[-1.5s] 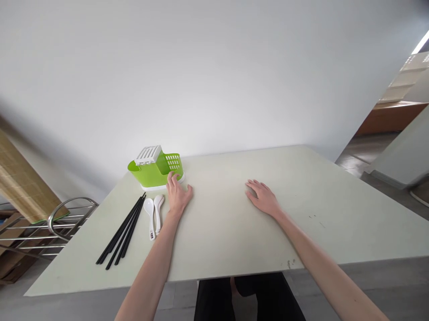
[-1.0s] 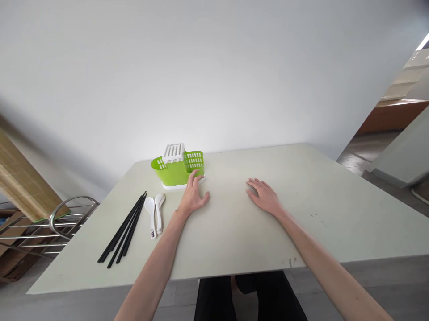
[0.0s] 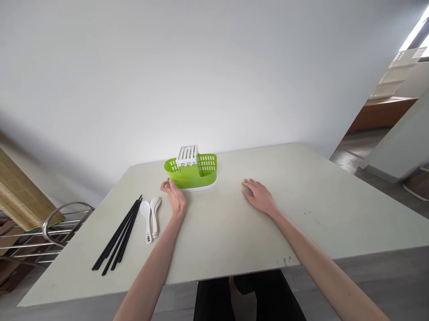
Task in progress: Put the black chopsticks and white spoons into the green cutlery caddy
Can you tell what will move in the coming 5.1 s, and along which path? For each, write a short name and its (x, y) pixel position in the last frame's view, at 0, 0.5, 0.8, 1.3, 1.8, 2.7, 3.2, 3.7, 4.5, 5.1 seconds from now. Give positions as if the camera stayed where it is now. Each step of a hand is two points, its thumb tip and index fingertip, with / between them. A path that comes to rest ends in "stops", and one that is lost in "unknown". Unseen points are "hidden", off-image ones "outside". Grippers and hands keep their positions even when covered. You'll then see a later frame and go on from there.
green cutlery caddy: (191, 170) (225, 167) (234, 163) stops
pair of black chopsticks: (116, 235) (116, 235) (116, 235) (116, 235) (116, 235) (119, 230) (118, 207) (170, 189) (220, 181) (222, 200)
pair of black chopsticks: (121, 235) (121, 235) (121, 235) (121, 235) (121, 235) (121, 230) (119, 206) (170, 189) (220, 181) (224, 200)
pair of black chopsticks: (127, 233) (127, 233) (127, 233) (127, 233) (127, 233) (123, 230) (120, 207) (173, 190) (222, 182) (223, 201)
left hand: (169, 181)/(170, 181) (203, 187)/(205, 185) (213, 194)/(215, 190) (210, 194)/(212, 191) (181, 211)/(184, 204) (116, 244)/(114, 236) (117, 221)/(118, 225) (184, 200)/(171, 213) (227, 199)/(215, 211) (189, 211)/(187, 200)

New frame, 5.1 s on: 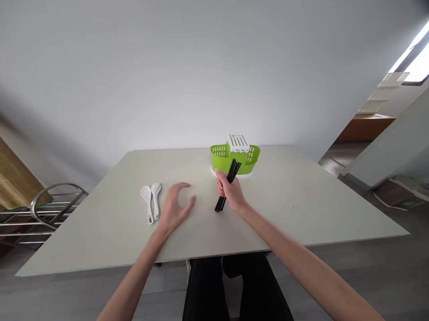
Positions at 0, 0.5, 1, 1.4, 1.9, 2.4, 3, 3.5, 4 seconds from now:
bunch of white spoons: (151, 200) (151, 193) (156, 188) (160, 186) (230, 179) (252, 186) (247, 199) stops
pair of black chopsticks: (227, 185) (224, 192) (217, 208) (214, 205) stops
pair of black chopsticks: (228, 185) (225, 192) (219, 208) (215, 204) stops
pair of black chopsticks: (229, 185) (227, 192) (223, 209) (223, 202) stops
left hand: (192, 196)/(189, 186) (159, 202)/(141, 197) (152, 204)/(151, 200) (155, 205)/(157, 201) (223, 195)/(227, 196) (247, 198)/(250, 194) (261, 202)/(251, 189) (223, 190)/(211, 189) (217, 195)/(212, 198)
right hand: (215, 170)/(224, 187) (217, 177)/(219, 187) (214, 198)/(213, 184) (213, 193)/(216, 180) (275, 191)/(276, 181) (281, 192)/(282, 184) (284, 191)/(283, 183) (286, 191)/(285, 184) (285, 192)/(284, 187)

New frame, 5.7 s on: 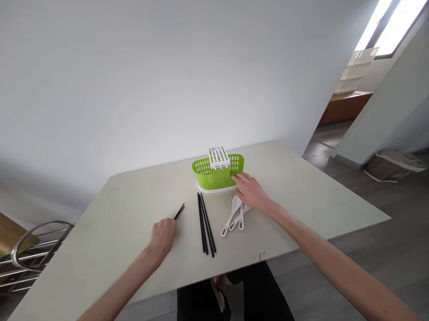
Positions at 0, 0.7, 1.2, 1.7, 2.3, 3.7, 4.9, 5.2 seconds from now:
pair of black chopsticks: (176, 217) (174, 171) (197, 145) (197, 151) (180, 186) (193, 195) (196, 185) (175, 145)
left hand: (163, 235)/(172, 236) (179, 171)/(172, 173) (201, 146)/(196, 147) (204, 153)/(195, 155) (184, 185)/(181, 192) (191, 191)/(192, 198) (190, 179)/(190, 184) (178, 141)/(172, 147)
right hand: (238, 188)/(230, 178) (275, 187)/(272, 180) (274, 191)/(271, 188) (273, 191)/(271, 188) (224, 187)/(217, 180) (228, 200)/(226, 211) (232, 197)/(227, 200) (261, 193)/(261, 191)

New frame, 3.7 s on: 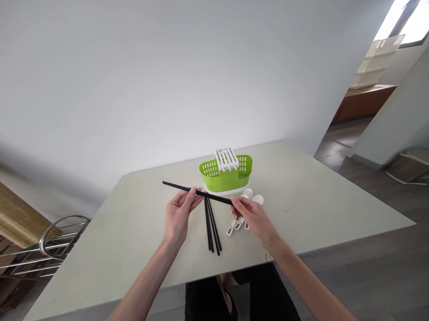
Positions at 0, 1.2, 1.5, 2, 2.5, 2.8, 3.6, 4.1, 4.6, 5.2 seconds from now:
pair of black chopsticks: (199, 193) (202, 183) (181, 144) (211, 155) stops
pair of black chopsticks: (208, 226) (208, 226) (208, 226) (208, 226) (208, 226) (208, 226) (208, 226) (208, 226) (203, 222) (179, 224)
left hand: (197, 189)/(198, 196) (196, 178)/(196, 182) (184, 141)/(179, 146) (215, 154)/(209, 156) (216, 155)/(210, 157) (201, 150)/(197, 150) (206, 217)/(198, 218) (207, 217)/(201, 220) (203, 218)/(200, 222) (176, 226)/(176, 233)
right hand: (233, 199)/(231, 210) (237, 195)/(232, 199) (268, 193)/(268, 191) (274, 197)/(272, 198) (274, 198)/(271, 198) (275, 199)/(272, 199) (277, 201)/(274, 199) stops

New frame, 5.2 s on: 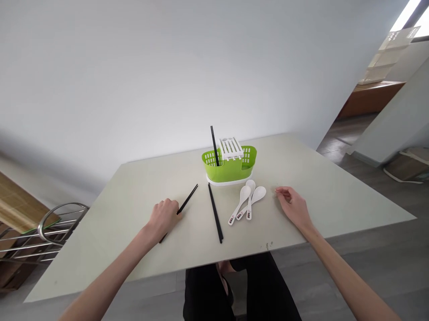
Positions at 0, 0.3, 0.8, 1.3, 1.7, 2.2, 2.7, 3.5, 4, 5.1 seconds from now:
pair of black chopsticks: (179, 212) (182, 202) (195, 204) (200, 216) (204, 218) (201, 224) (169, 178) (206, 145) (208, 147) (208, 150)
pair of black chopsticks: (215, 213) (215, 213) (215, 213) (215, 213) (215, 213) (215, 213) (215, 213) (215, 213) (215, 213) (182, 222)
left hand: (176, 214)/(175, 221) (185, 204)/(182, 207) (194, 198)/(197, 200) (199, 208)/(202, 212) (203, 213)/(206, 216) (198, 217)/(201, 220) (165, 171)/(167, 173) (211, 143)/(205, 145) (214, 148)/(207, 149) unknown
right hand: (279, 193)/(277, 192) (262, 193)/(259, 193) (205, 222)/(199, 236) (223, 244)/(211, 248) (234, 249)/(221, 248) (236, 259)/(221, 253) (272, 210)/(262, 203) (280, 192)/(273, 194) (280, 192)/(273, 194) (278, 199)/(278, 199)

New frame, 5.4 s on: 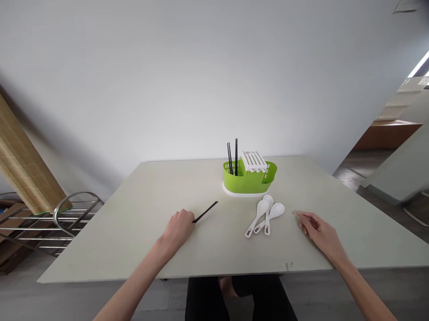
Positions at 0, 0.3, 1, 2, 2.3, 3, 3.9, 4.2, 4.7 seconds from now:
pair of black chopsticks: (195, 221) (198, 210) (220, 211) (232, 205) (197, 154) (226, 152) (225, 157) stops
left hand: (194, 225)/(193, 231) (202, 211)/(198, 213) (214, 204)/(215, 206) (216, 193)/(216, 196) (191, 148)/(188, 150) (228, 149)/(221, 151) (230, 158)/(223, 158) (212, 157)/(210, 162) (171, 189)/(176, 193)
right hand: (300, 216)/(297, 217) (301, 216)/(296, 216) (246, 236)/(236, 253) (267, 232)/(266, 248) (305, 216)/(298, 212) (307, 209)/(301, 207) (306, 209)/(300, 209) (305, 211)/(300, 209) (292, 206)/(290, 204)

